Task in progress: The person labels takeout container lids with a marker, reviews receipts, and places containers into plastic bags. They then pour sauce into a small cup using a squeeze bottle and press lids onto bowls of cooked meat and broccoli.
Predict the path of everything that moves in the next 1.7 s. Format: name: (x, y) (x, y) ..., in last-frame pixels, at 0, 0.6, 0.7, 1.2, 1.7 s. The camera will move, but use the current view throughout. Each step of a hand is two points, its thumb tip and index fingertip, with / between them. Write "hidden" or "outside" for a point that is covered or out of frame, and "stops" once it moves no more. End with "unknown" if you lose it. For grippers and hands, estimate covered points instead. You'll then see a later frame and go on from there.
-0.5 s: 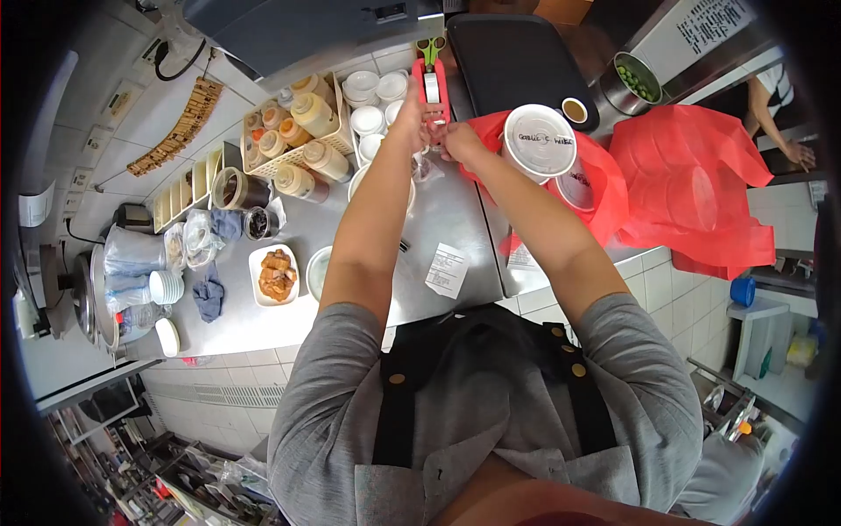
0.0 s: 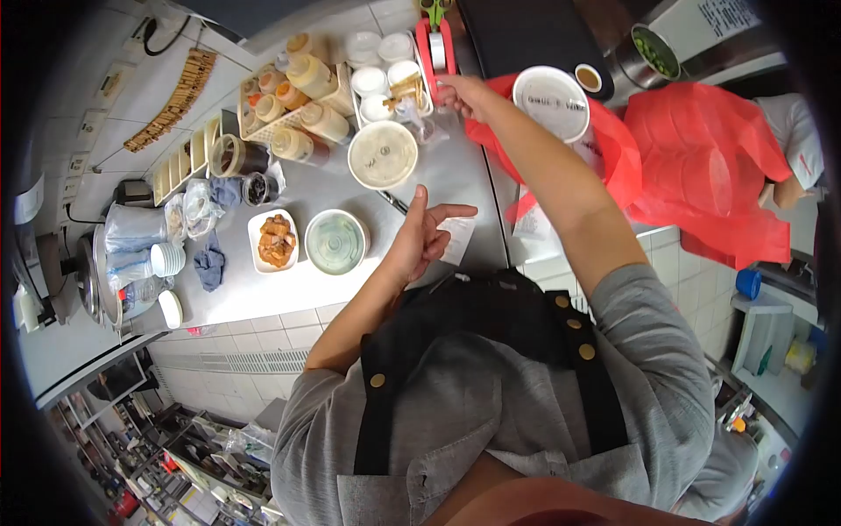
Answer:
clear tape strip: (470, 217) (411, 243) (368, 248) (319, 252) (324, 245)
clear tape strip: hidden (445, 96) (423, 130) (376, 193) (375, 211)
left hand: (417, 186)/(472, 216) (400, 233)/(406, 236) (356, 251)/(356, 242) (305, 267)/(295, 265) (318, 254)/(308, 255)
right hand: (437, 74)/(437, 95) (438, 106)/(443, 102) (424, 128)/(429, 132) (378, 204)/(381, 202) (372, 213)/(376, 207)

